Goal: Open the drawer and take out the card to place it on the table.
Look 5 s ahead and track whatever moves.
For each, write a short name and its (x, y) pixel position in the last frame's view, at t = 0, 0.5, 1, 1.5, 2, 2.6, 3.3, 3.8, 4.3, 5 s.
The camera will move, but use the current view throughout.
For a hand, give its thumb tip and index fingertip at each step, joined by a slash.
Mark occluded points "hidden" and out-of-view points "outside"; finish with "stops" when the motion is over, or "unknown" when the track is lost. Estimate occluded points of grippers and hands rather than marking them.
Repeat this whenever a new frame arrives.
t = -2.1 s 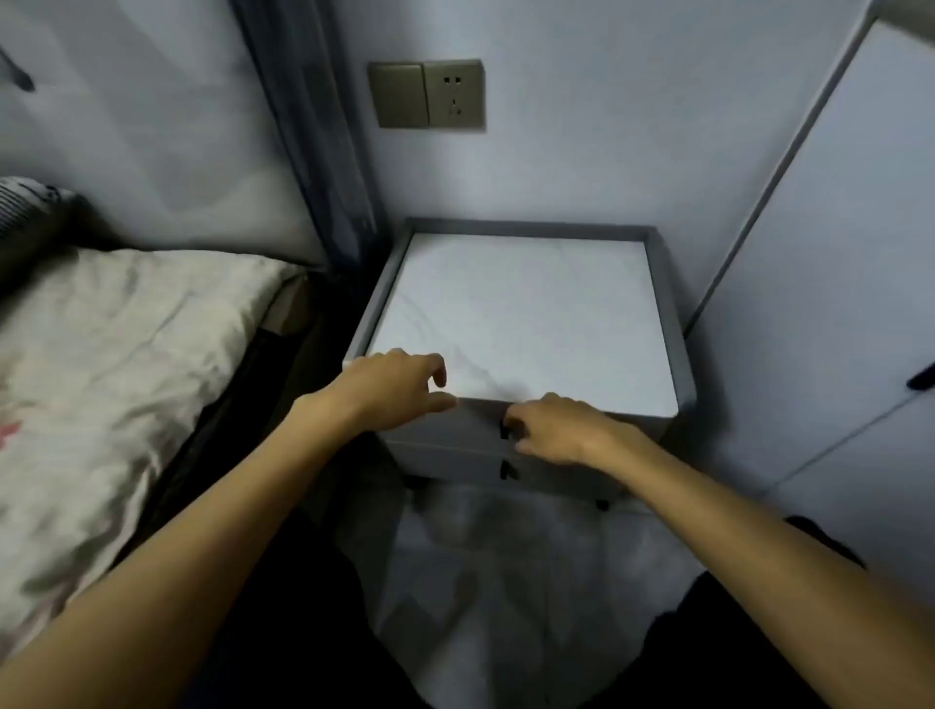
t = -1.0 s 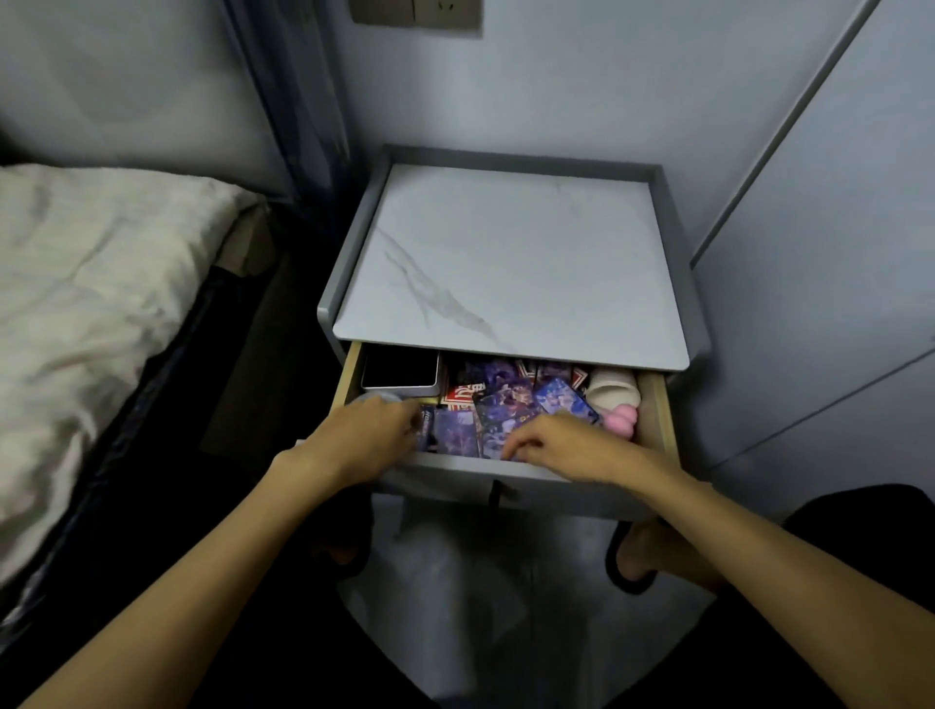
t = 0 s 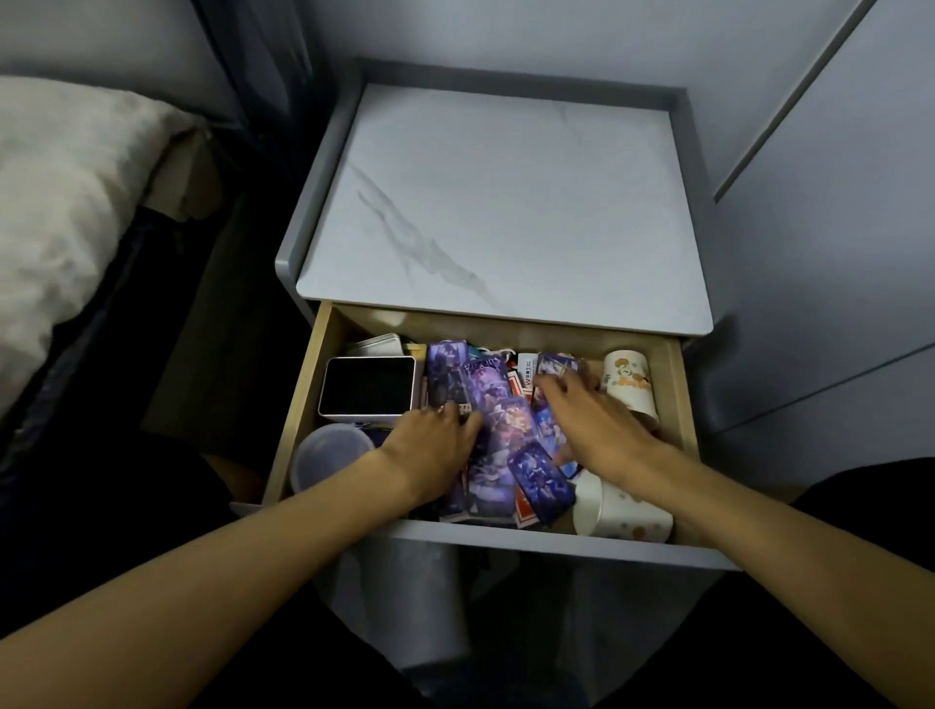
bunch of purple picture cards: (482, 453) (470, 450) (490, 465) (491, 449) (465, 402) (466, 391) (464, 395) (453, 387) (458, 378) (417, 212)
bunch of blue picture cards: (552, 439) (575, 425) (545, 480) (559, 457) (564, 395) (561, 389) (551, 395) (539, 377) (562, 382) (526, 226)
left hand: (461, 452)/(475, 409) (447, 446)/(452, 413) (486, 458)/(490, 420) (479, 449)/(483, 427) (460, 395)/(455, 366) (463, 390)/(449, 362) (458, 386)/(446, 359) (446, 375)/(430, 336) (441, 360)/(432, 344) (397, 216)/(367, 175)
right hand: (557, 461)/(537, 380) (562, 427)/(551, 390) (541, 488)/(531, 418) (550, 465)/(538, 425) (556, 390)/(571, 383) (557, 385)/(565, 355) (539, 390)/(555, 364) (522, 402)/(548, 364) (544, 380)/(560, 353) (528, 238)/(558, 185)

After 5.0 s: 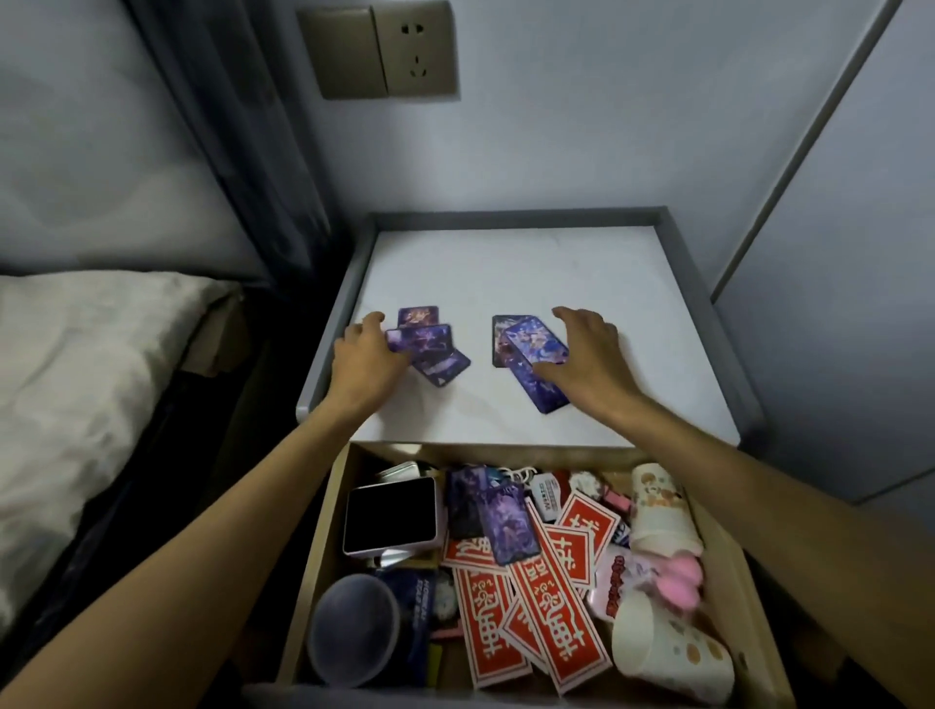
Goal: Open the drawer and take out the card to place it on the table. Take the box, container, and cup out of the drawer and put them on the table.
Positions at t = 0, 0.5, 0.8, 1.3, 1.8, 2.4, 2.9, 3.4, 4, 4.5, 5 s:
dark purple picture card: (467, 501) (467, 501) (460, 499) (468, 491) (464, 327) (472, 338) (477, 346) stops
purple picture card: (507, 523) (507, 523) (469, 504) (480, 493) (475, 328) (522, 342) (556, 354) stops
lilac box with black top: (393, 516) (393, 516) (401, 525) (394, 504) (363, 350) (403, 348) (414, 255) (397, 248) stops
rectangular metal tin lid: hidden hidden hidden (407, 523) (407, 523) (407, 523) (407, 523) (407, 523) (412, 505) (418, 491) (388, 487)
left hand: (408, 353)/(379, 317) (415, 503)/(426, 445) (408, 551)/(403, 460) (409, 536)/(398, 448) (386, 359)/(347, 299) (413, 386)/(386, 319) (357, 331)/(332, 313) (362, 332)/(342, 318) (404, 532)/(388, 494) (438, 510)/(393, 467) (385, 531)/(378, 465)
right hand: (534, 362)/(557, 310) (495, 467)/(483, 434) (461, 552)/(456, 473) (522, 508)/(473, 463) (508, 349)/(476, 318) (413, 322)/(415, 318) (435, 249)/(432, 248) (409, 252)/(426, 237) (459, 544)/(452, 528) (446, 500)/(434, 493) (419, 546)/(419, 526)

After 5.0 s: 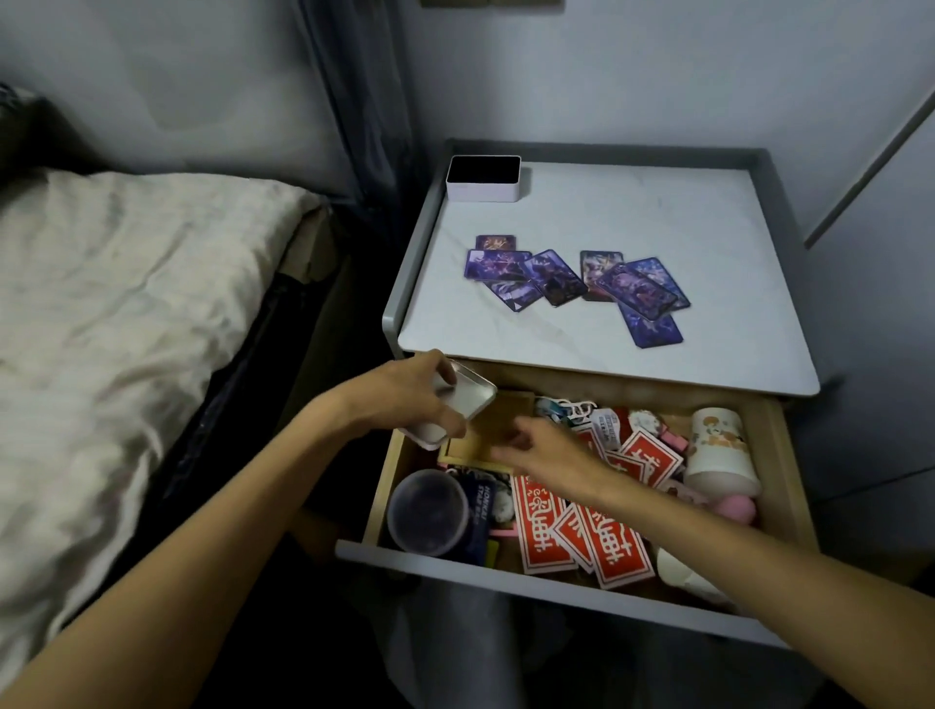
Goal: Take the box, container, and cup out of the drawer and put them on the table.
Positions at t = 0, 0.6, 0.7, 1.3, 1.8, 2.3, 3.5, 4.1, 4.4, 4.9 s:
rectangular metal tin lid: (456, 402) (432, 399) (435, 401) (438, 382) (425, 286) (547, 206) (563, 195) (552, 197) stops
round clear plastic container: (428, 512) (439, 510) (452, 510) (433, 509) (574, 364) (732, 191) (636, 179) stops
blue packaged round badge: (478, 515) hidden hidden hidden (550, 406) (701, 234) (710, 217) stops
patterned paper cup: (691, 575) (691, 575) (691, 575) (691, 575) (691, 575) (691, 575) (691, 575) (691, 575) (691, 575) (723, 574)
left hand: (466, 429)/(458, 374) (434, 390)/(420, 351) (431, 391)/(419, 351) (421, 362)/(428, 356) (411, 282)/(425, 275) (534, 213)/(548, 199) (568, 212)/(553, 175) (536, 456)/(532, 413) (489, 432)/(461, 392) (466, 416)/(456, 386)
right hand: (490, 451)/(488, 435) (441, 506)/(463, 491) (451, 511)/(473, 496) (428, 515)/(446, 481) (589, 364)/(584, 359) (739, 175)/(735, 187) (650, 164)/(653, 176) (640, 491)/(624, 468) (625, 522)/(614, 492) (689, 585)/(687, 548)

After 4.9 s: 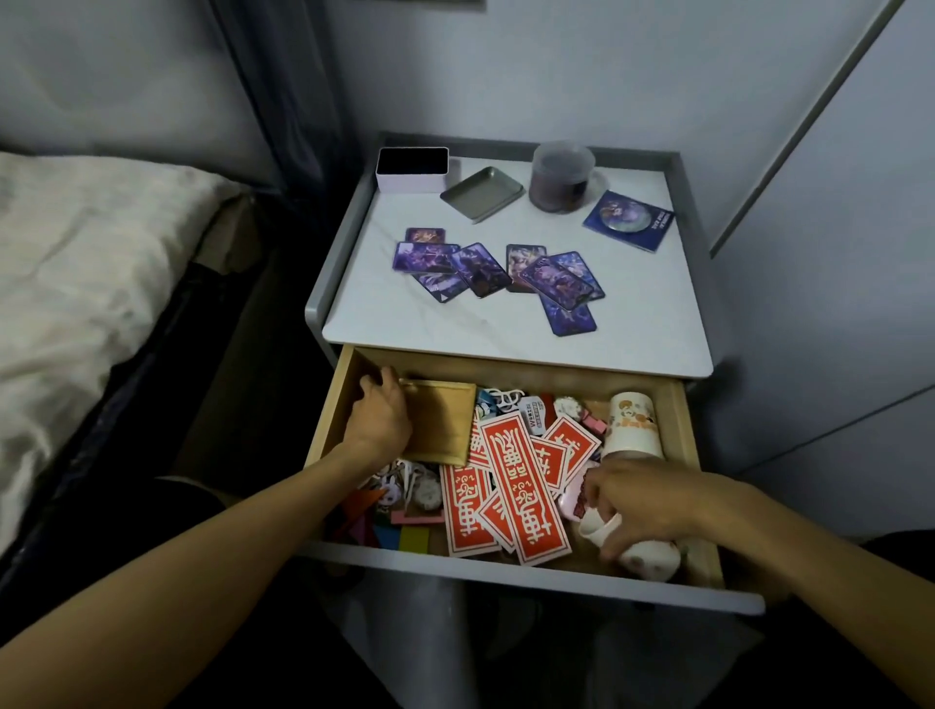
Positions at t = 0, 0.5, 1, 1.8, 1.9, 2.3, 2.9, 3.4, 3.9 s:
square wooden tray: (434, 421) (437, 412) (461, 440) (473, 272) (484, 259) (487, 225) (429, 222) (395, 209) (432, 212)
patterned paper cup: (631, 544) (679, 518) (698, 451) (701, 310) (712, 278) (676, 211) hidden hidden (506, 145)
patterned paper cup: (633, 425) (629, 419) (625, 400) (618, 231) (640, 201) (618, 166) (622, 163) stops
left hand: (397, 407)/(387, 377) (401, 398)/(397, 369) (429, 407)/(449, 415) (426, 268)/(453, 267) (436, 255)/(463, 254) (448, 219)/(464, 219) (391, 218)/(409, 217) (358, 209)/(371, 200) (388, 220)/(399, 202)
right hand: (599, 556)/(600, 522) (598, 444)/(632, 425) (639, 452)/(622, 420) (678, 210)/(685, 221) (689, 181)/(693, 189) (645, 154)/(646, 148) (499, 90)/(526, 98) (449, 137)/(462, 140) (450, 192)/(459, 180)

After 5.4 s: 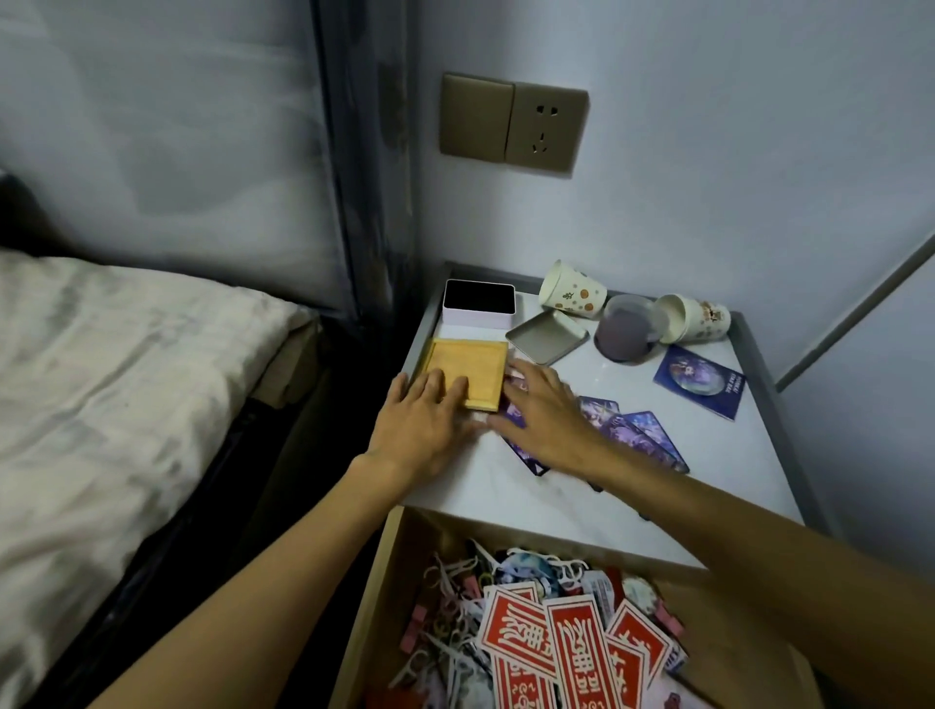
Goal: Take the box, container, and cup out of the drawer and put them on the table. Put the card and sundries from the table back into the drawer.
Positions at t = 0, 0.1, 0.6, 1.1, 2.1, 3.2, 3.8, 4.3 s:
bunch of purple picture cards: (523, 439) (514, 429) (535, 442) (573, 464) (558, 466) stops
bunch of blue picture cards: (640, 439) (640, 439) (640, 439) (647, 451) (720, 536) stops
bunch of red calligraphy cards: (570, 651) (570, 651) (570, 651) (570, 651) (564, 653) (604, 497) (623, 477) (636, 520)
left hand: (485, 417)/(463, 368) (482, 417)/(463, 370) (497, 431)/(482, 382) (571, 541)/(569, 462) (520, 646)/(538, 557) (529, 514)/(529, 511) (558, 507)/(549, 490) (602, 554)/(589, 532)
right hand: (491, 413)/(491, 376) (501, 437)/(500, 386) (511, 458)/(510, 397) (622, 496)/(622, 442) (615, 666)/(612, 586) (698, 507)/(698, 485) (712, 483)/(707, 470) (701, 500)/(717, 465)

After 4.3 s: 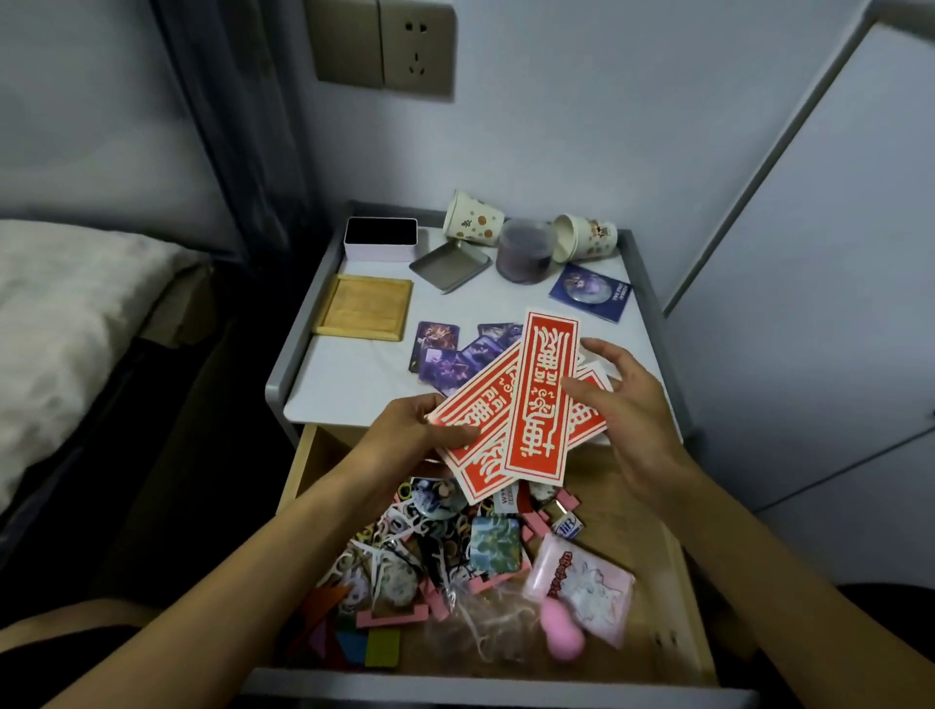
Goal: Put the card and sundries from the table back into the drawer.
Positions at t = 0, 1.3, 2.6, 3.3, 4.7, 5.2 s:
bunch of red calligraphy cards: (523, 409) (593, 313) (602, 333) stops
pink tissue packet: (581, 589) (581, 589) (590, 592) (608, 526) (549, 414) (600, 273)
pink makeup sponge: (561, 629) (561, 629) (586, 618) (581, 536) (531, 416) (605, 237)
blue-green picture badges: (482, 532) (482, 532) (501, 549) (464, 475) (433, 336) (457, 273)
left hand: (480, 431)/(474, 419) (479, 428)/(472, 373) (491, 577)/(502, 512) (477, 477)/(465, 474) (429, 333)/(437, 334) (454, 271)/(453, 278)
right hand: (563, 376)/(578, 347) (562, 351)/(560, 323) (569, 632)/(535, 525) (567, 539)/(565, 509) (532, 411)/(539, 348) (610, 225)/(613, 233)

